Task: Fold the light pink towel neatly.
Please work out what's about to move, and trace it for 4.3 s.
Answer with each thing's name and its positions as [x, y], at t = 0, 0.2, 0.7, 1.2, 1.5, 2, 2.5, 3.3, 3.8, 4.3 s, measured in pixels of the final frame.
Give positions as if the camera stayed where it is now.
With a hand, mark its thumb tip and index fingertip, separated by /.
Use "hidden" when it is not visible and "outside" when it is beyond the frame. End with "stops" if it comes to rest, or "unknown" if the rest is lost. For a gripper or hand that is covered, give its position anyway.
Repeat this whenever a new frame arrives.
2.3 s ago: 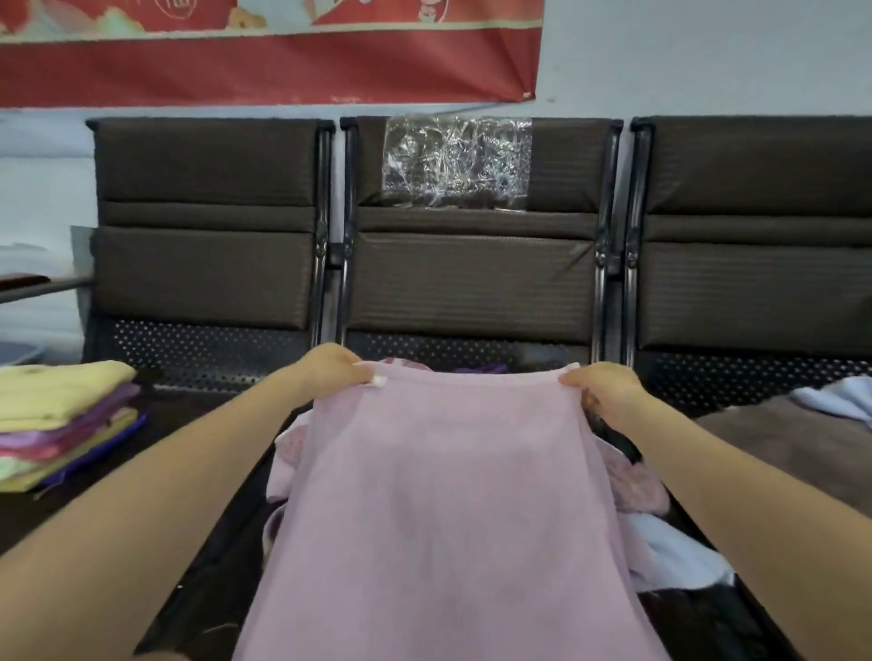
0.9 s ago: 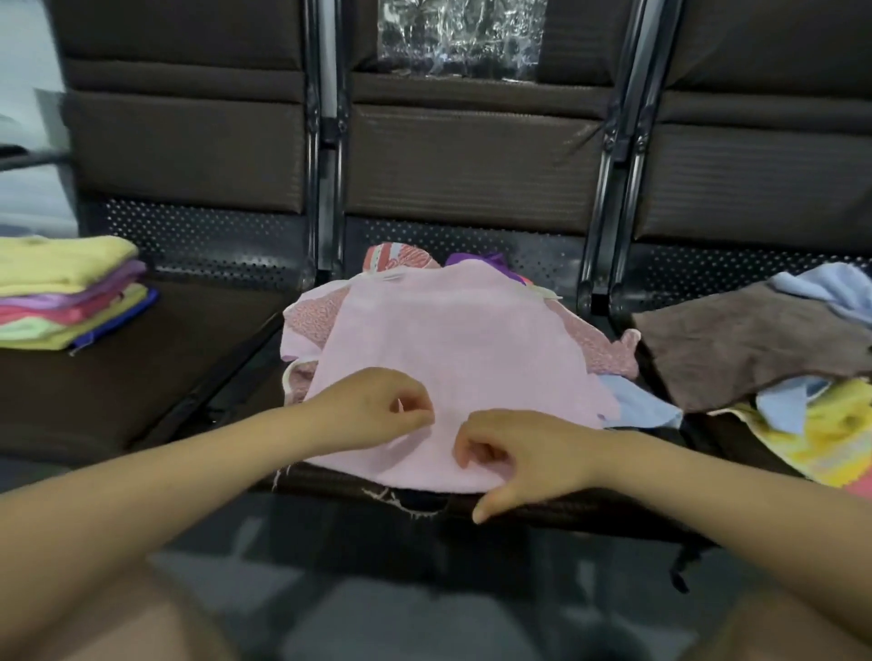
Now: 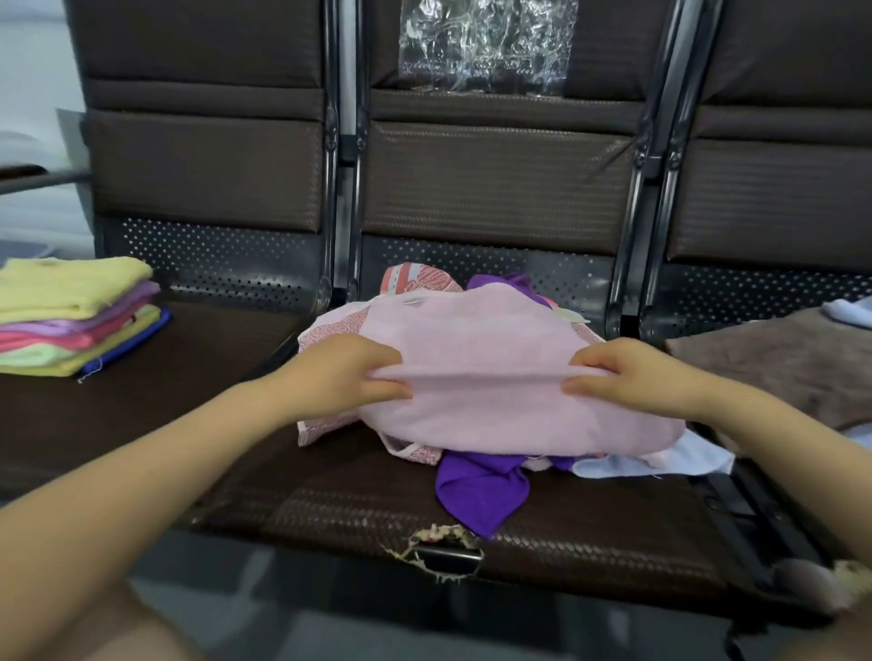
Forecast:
light pink towel: [497, 375] [489, 372] [486, 466] [495, 402] [489, 390] [486, 393] [492, 391] [500, 392] [576, 423] [489, 415]
left hand: [414, 389]/[372, 387] [385, 355]/[374, 373] [362, 439]/[373, 444] [372, 311]/[375, 332] [372, 316]/[363, 337] [351, 347]/[341, 371] [375, 333]/[375, 339] [389, 351]/[375, 361] [436, 389]/[432, 391] [385, 360]/[403, 374]
right hand: [561, 383]/[574, 395] [594, 373]/[598, 390] [566, 475]/[575, 501] [583, 342]/[588, 356] [577, 326]/[570, 324] [589, 367]/[603, 384] [591, 360]/[589, 376] [590, 363]/[590, 366] [688, 327]/[674, 341] [466, 320]/[469, 331]

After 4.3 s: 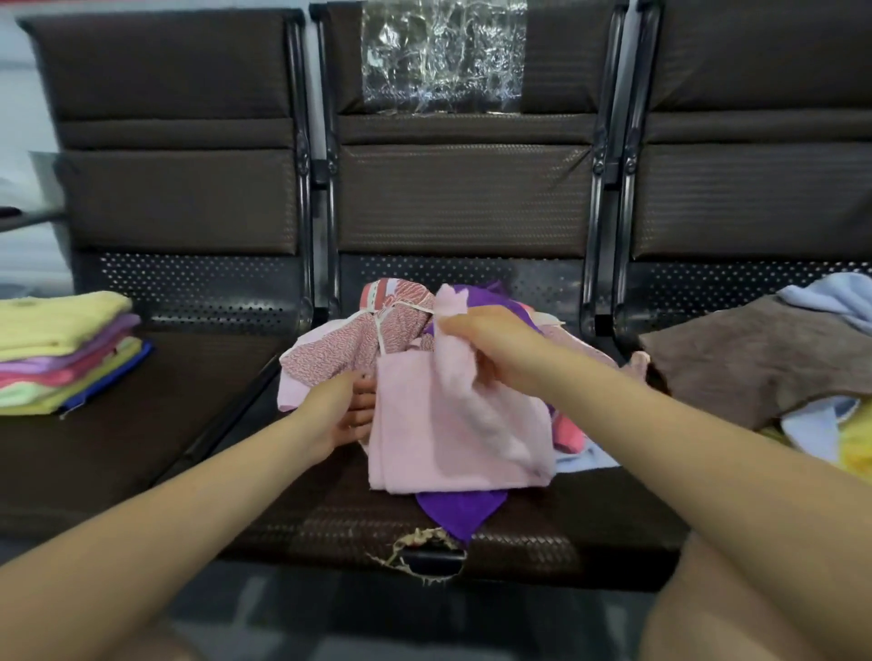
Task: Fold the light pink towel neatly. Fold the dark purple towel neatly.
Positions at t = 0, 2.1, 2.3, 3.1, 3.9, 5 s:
light pink towel: [456, 416] [215, 351] [126, 324] [92, 294] [103, 288] [103, 288]
bright purple towel: [461, 511] [461, 511] [461, 511] [461, 511] [461, 511] [493, 362]
left hand: [364, 374]/[382, 385] [147, 349]/[163, 356] [37, 315]/[35, 327] [33, 311]/[50, 332] [327, 292]/[339, 323] [424, 300]/[434, 290]
right hand: [437, 328]/[439, 339] [196, 316]/[203, 326] [118, 282]/[145, 290] [98, 301]/[122, 304] [387, 293]/[378, 300] [541, 307]/[536, 311]

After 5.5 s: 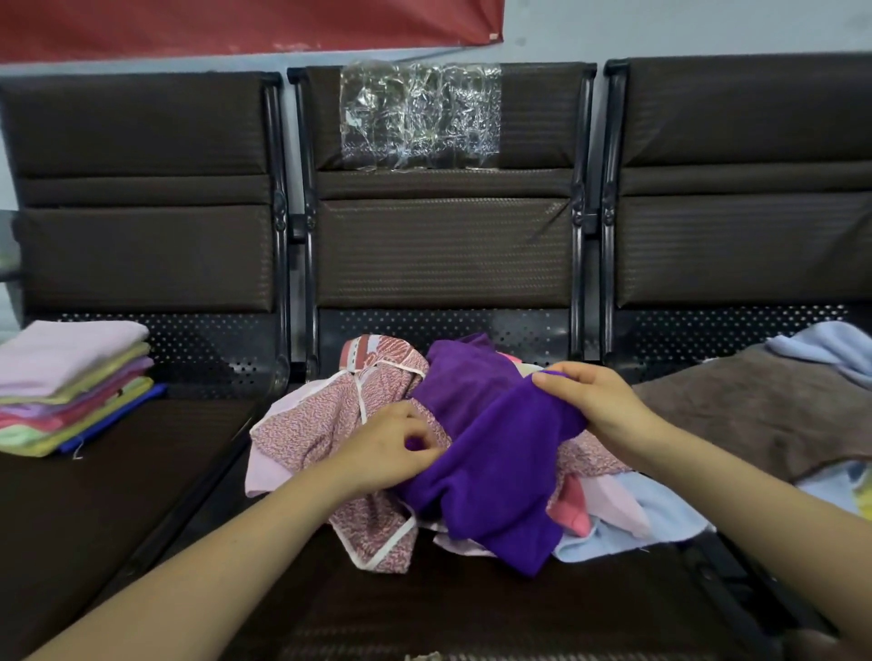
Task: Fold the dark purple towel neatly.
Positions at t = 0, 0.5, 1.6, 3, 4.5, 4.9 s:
bright purple towel: [497, 470] [470, 471] [443, 508] [430, 425] [481, 535] [484, 552]
left hand: [442, 449]/[431, 458] [396, 423]/[389, 437] [351, 420]/[344, 449] [222, 289]/[257, 313] [350, 389]/[337, 398] [430, 488]/[424, 483]
right hand: [530, 381]/[530, 389] [538, 400]/[546, 411] [475, 450]/[485, 450] [547, 325]/[521, 330] [548, 382]/[556, 380] [491, 522]/[500, 523]

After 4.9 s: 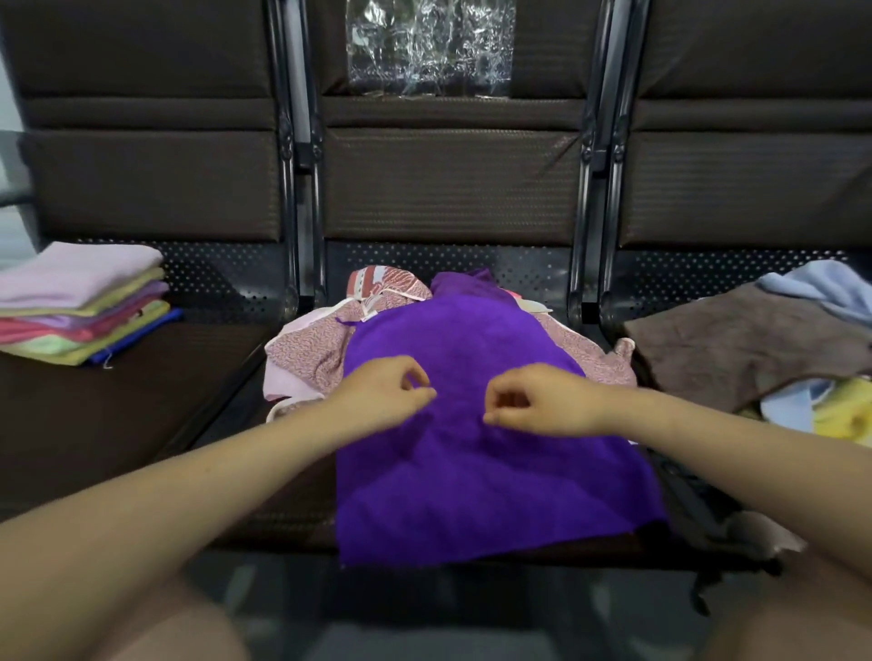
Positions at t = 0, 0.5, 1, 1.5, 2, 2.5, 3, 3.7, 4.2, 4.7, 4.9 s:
bright purple towel: [477, 443] [464, 405] [466, 395] [465, 393] [463, 393] [447, 379] [448, 368] [461, 433] [455, 406] [458, 404] [441, 398]
left hand: [431, 391]/[425, 388] [468, 481]/[449, 465] [431, 467]/[442, 456] [449, 471]/[447, 463] [426, 474]/[425, 472] [389, 377]/[396, 376] [331, 339]/[337, 353] [354, 405]/[353, 420] [358, 348]/[362, 350] [339, 366]/[335, 379] [331, 370]/[334, 377]
right hand: [484, 419]/[492, 421] [484, 482]/[486, 479] [469, 452]/[472, 459] [465, 452]/[470, 459] [466, 452]/[470, 457] [464, 388]/[466, 397] [563, 328]/[548, 334] [570, 418]/[563, 441] [554, 349]/[565, 361] [548, 372]/[541, 372] [510, 328]/[503, 328]

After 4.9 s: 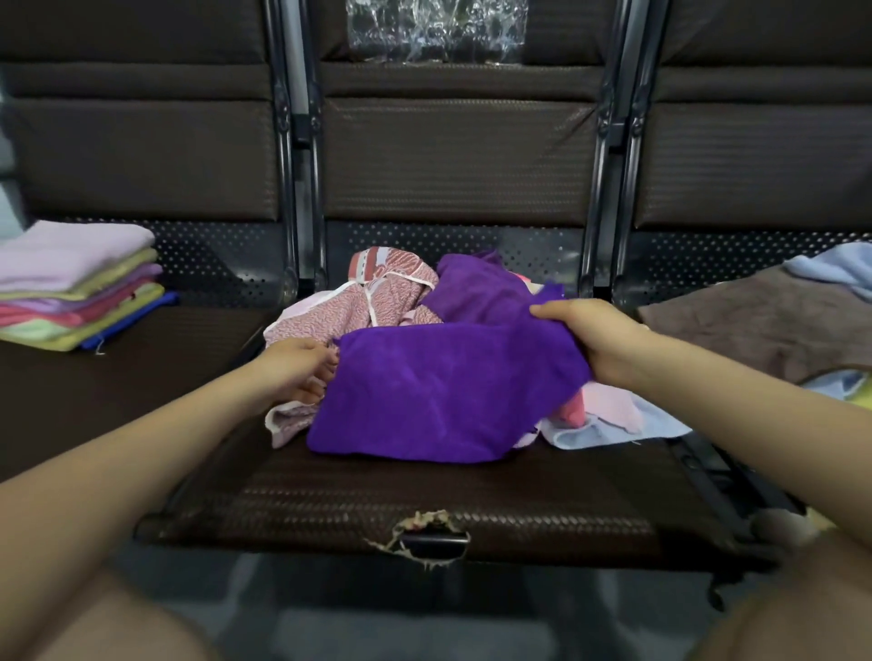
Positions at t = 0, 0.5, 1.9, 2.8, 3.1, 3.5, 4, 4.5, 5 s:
bright purple towel: [450, 388] [391, 406] [260, 352] [52, 237] stops
dark purple towel with tag: [477, 289] [477, 289] [477, 289] [477, 289] [477, 289] [477, 289] [501, 331] [429, 318] [409, 353]
left hand: [334, 358]/[337, 366] [315, 354]/[323, 364] [176, 346]/[199, 349] [16, 252]/[21, 273] [192, 283]/[204, 299] [429, 328]/[432, 332] [492, 328]/[490, 334] [376, 280]/[395, 283] [358, 362]/[374, 372]
right hand: [525, 315]/[517, 316] [372, 317]/[365, 326] [244, 319]/[231, 323] [152, 269]/[152, 275] [308, 287]/[305, 292] [569, 331]/[567, 333] [553, 335]/[567, 344] [503, 317]/[503, 320] [459, 330]/[473, 326]

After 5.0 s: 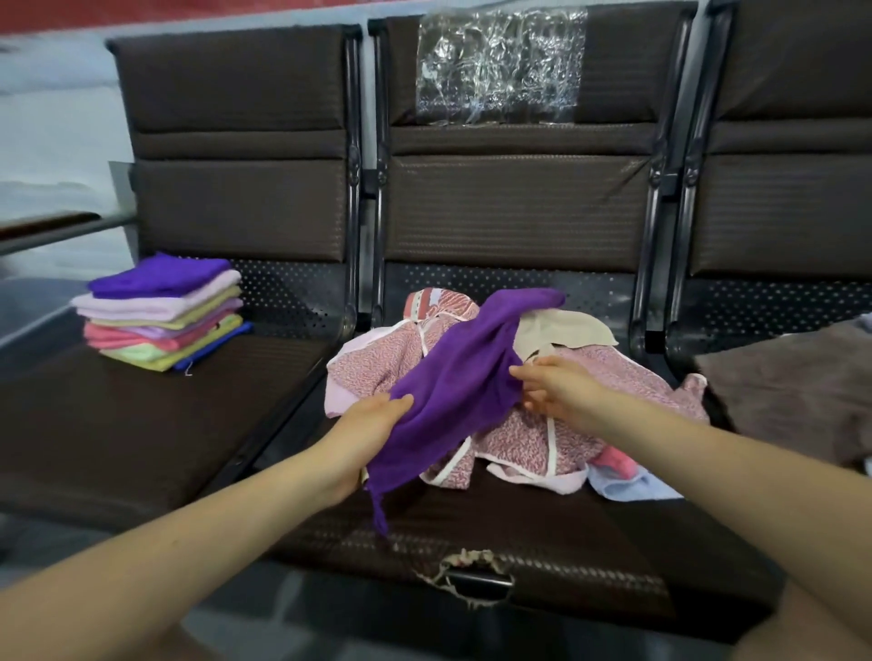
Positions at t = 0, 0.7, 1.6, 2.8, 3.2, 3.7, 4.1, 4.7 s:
dark purple towel with tag: [456, 388] [488, 369] [509, 484] [503, 477] [500, 467] [500, 451] [494, 457] [510, 453]
left hand: [413, 399]/[427, 409] [388, 377]/[404, 368] [450, 353]/[450, 367] [420, 349]/[412, 349] [406, 393]/[404, 400] [393, 367]/[396, 366] [423, 350]/[425, 361] [414, 344]/[416, 349]
right hand: [507, 371]/[520, 368] [617, 363]/[597, 372] [564, 344]/[567, 348] [577, 349]/[579, 331] [585, 346]/[594, 353] [621, 307]/[629, 292] [609, 362]/[607, 363] [630, 397]/[623, 392]

